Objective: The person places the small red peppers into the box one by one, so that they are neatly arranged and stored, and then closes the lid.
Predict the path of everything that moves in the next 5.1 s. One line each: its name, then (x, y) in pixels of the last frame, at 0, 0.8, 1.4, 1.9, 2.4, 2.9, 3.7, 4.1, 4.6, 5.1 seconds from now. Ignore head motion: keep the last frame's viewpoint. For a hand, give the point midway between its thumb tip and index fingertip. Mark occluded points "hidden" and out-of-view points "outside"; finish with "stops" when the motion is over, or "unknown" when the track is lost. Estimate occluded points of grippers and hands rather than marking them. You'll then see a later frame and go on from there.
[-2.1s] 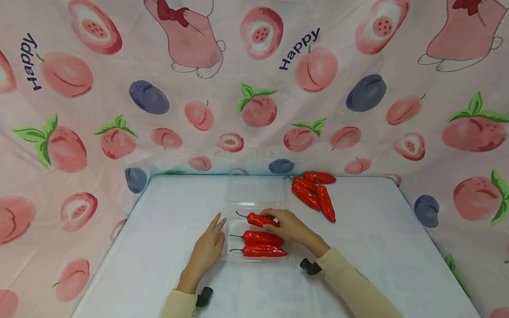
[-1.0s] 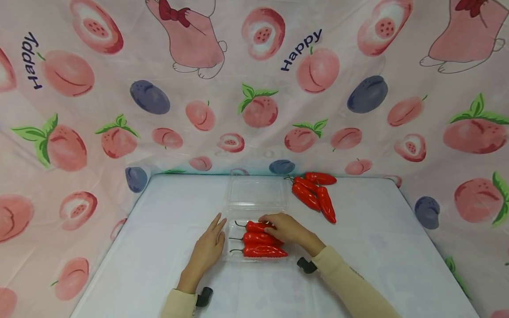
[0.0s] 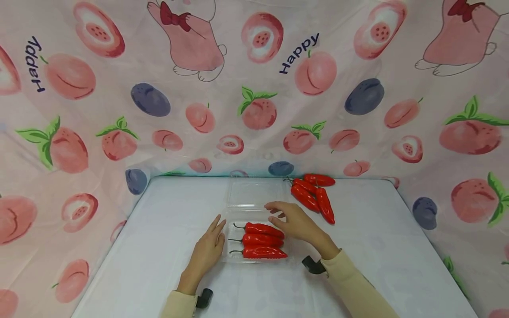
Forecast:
right hand: (269, 214) (282, 204) (296, 199) (308, 196) (317, 194) (322, 193) (325, 193) stops

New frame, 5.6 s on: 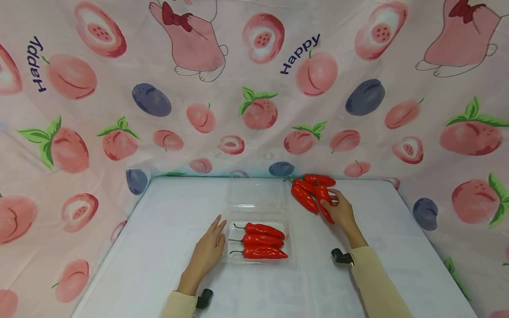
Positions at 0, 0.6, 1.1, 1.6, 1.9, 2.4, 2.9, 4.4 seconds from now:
small red pepper: (324, 203) (323, 200) (320, 201) (312, 204) (306, 206) (295, 209) (286, 211) (266, 218)
right hand: (328, 194) (326, 192) (320, 192) (312, 195) (307, 197) (295, 203) (286, 206) (267, 218)

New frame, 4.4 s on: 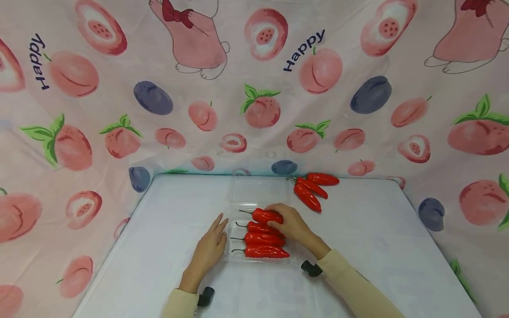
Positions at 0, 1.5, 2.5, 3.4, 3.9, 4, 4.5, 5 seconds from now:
right hand: (269, 217) (275, 210) (299, 193) (314, 192) (317, 190) (317, 190) (315, 190) (311, 192)

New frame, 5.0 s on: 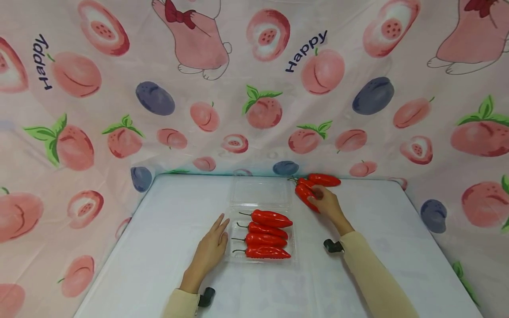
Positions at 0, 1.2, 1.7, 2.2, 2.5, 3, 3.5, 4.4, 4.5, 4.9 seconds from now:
small red pepper: (307, 197) (308, 199) (309, 198) (309, 195) (308, 193) (305, 194) (299, 197) (281, 209) (279, 210) (273, 217)
right hand: (312, 193) (312, 195) (314, 194) (314, 191) (312, 190) (309, 191) (303, 195) (285, 208) (283, 210) (276, 217)

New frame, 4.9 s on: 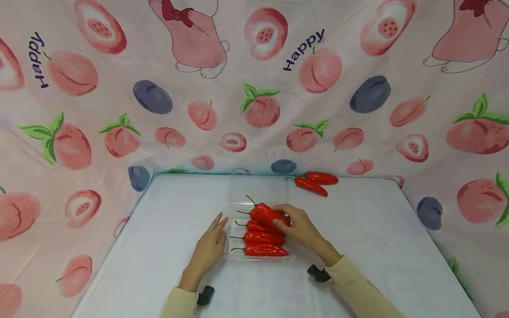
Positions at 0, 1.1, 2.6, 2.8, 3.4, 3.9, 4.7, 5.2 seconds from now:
small red pepper: (271, 216) (265, 225) stops
right hand: (275, 216) (267, 224) (282, 208) (288, 202) (301, 190) (309, 185) (314, 182) (312, 182)

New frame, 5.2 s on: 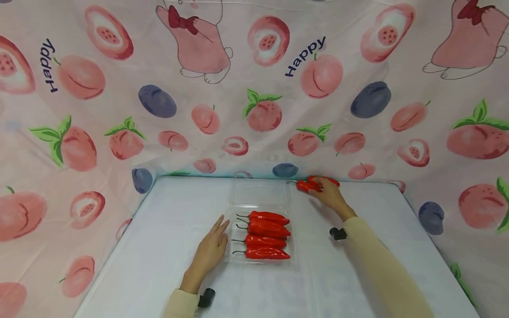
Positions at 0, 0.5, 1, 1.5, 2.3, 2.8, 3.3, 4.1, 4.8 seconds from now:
small red pepper: (310, 187) (310, 188) (308, 189) (309, 189) (313, 189) (316, 189) (316, 189) (310, 195) (305, 205)
right hand: (313, 186) (311, 188) (311, 189) (314, 190) (318, 189) (321, 190) (321, 190) (315, 194) (308, 204)

